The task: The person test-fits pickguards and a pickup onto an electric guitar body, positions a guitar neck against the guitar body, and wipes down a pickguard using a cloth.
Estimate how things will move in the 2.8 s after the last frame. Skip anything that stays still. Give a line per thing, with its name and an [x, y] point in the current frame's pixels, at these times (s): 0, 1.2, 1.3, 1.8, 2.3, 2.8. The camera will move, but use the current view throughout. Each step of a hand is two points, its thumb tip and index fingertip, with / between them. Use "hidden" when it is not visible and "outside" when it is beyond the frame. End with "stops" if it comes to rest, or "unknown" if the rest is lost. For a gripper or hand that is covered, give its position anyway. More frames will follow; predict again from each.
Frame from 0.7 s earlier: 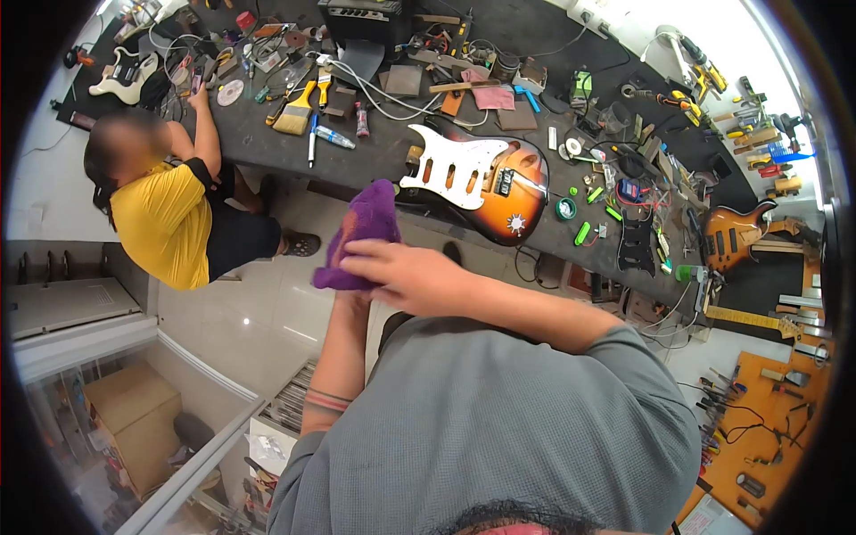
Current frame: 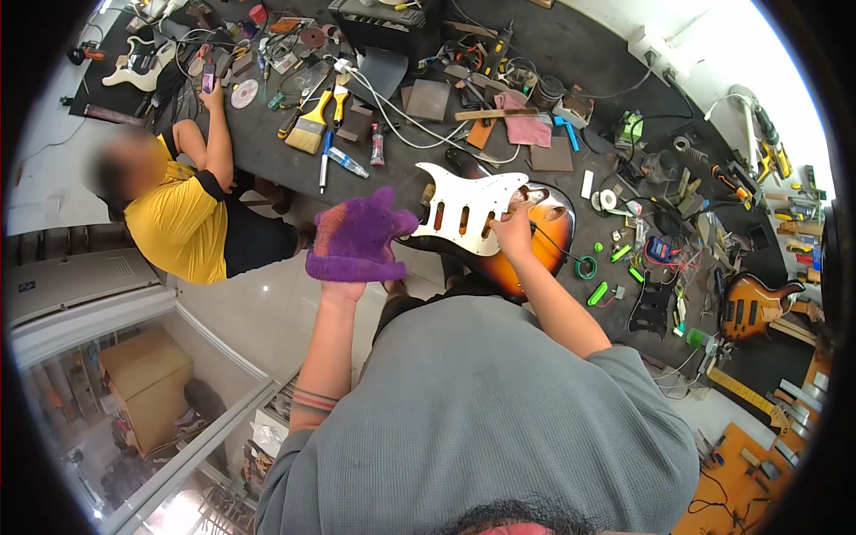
purple cloth: [358, 238] [428, 166] [412, 160] [313, 131] [399, 185] [413, 181]
white pickguard: [468, 207] [458, 201] [447, 213] [455, 207] [422, 149] [456, 137]
left hand: [334, 222]/[359, 204] [436, 157]/[431, 136] [427, 155]/[422, 130] [299, 107]/[311, 106] [467, 192]/[479, 132] [485, 234]/[515, 185]
right hand: [488, 222]/[504, 205] [463, 230]/[449, 212] [470, 235]/[455, 217] [522, 226]/[486, 173] [526, 145]/[449, 124] [568, 122]/[486, 95]

